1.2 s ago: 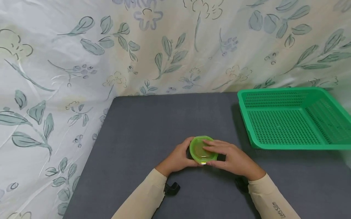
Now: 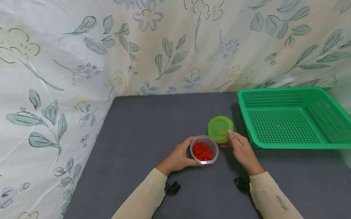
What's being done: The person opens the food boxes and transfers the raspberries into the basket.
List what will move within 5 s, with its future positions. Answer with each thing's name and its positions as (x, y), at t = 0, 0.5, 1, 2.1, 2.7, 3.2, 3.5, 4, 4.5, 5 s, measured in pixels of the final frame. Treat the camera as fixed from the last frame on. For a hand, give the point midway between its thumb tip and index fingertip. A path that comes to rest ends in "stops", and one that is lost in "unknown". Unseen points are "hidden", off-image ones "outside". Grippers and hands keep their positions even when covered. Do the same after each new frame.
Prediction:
red raspberry: hidden hidden hidden hidden hidden hidden hidden hidden (206, 146) (212, 139)
right hand: (227, 134) (228, 135) (230, 132) (205, 156) (204, 157) (204, 157) (204, 156) (204, 155) (208, 145) (215, 138)

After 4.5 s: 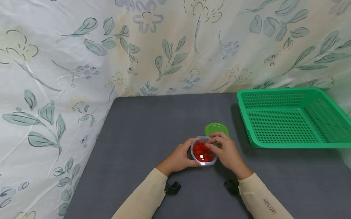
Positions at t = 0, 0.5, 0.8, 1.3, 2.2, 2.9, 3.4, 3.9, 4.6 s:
red raspberry: (206, 146) (212, 139) (215, 136) (230, 129) (255, 123) hidden hidden (253, 141) (253, 141)
right hand: (208, 145) (215, 139) (219, 136) (235, 129) (260, 122) (251, 124) (233, 130) (210, 144) (201, 154)

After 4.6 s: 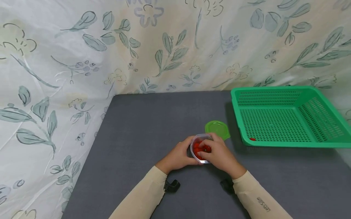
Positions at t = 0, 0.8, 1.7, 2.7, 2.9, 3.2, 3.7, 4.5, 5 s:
red raspberry: hidden hidden (203, 143) (220, 131) (229, 128) (241, 124) (253, 122) (280, 141) (280, 141)
right hand: (200, 152) (200, 151) (206, 145) (223, 134) (234, 131) (246, 126) (258, 124) (242, 127) (219, 138)

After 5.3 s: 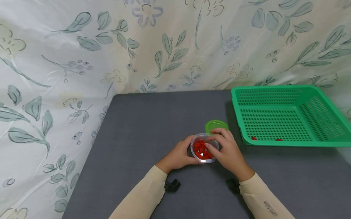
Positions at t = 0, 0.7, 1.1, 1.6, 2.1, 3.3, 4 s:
red raspberry: hidden hidden hidden hidden hidden (212, 138) (220, 134)
right hand: (208, 144) (205, 146) (204, 147) (204, 148) (204, 150) (212, 142) (221, 137)

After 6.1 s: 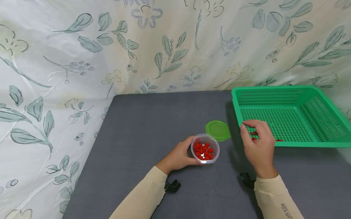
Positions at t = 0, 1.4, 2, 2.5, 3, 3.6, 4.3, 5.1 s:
right hand: (244, 125) (203, 151) (205, 151) (208, 149) (207, 151) (207, 153) (208, 153) (210, 147)

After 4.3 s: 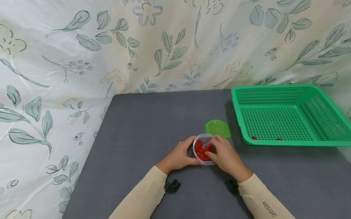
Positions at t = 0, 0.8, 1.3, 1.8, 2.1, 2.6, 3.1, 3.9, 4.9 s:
red raspberry: (207, 150) (209, 143) (212, 139) (217, 135) (219, 134) (228, 130) (245, 124) (260, 135) (260, 135)
right hand: (208, 152) (209, 146) (213, 142) (219, 138) (220, 136) (230, 132) (246, 125) (252, 124) (224, 134)

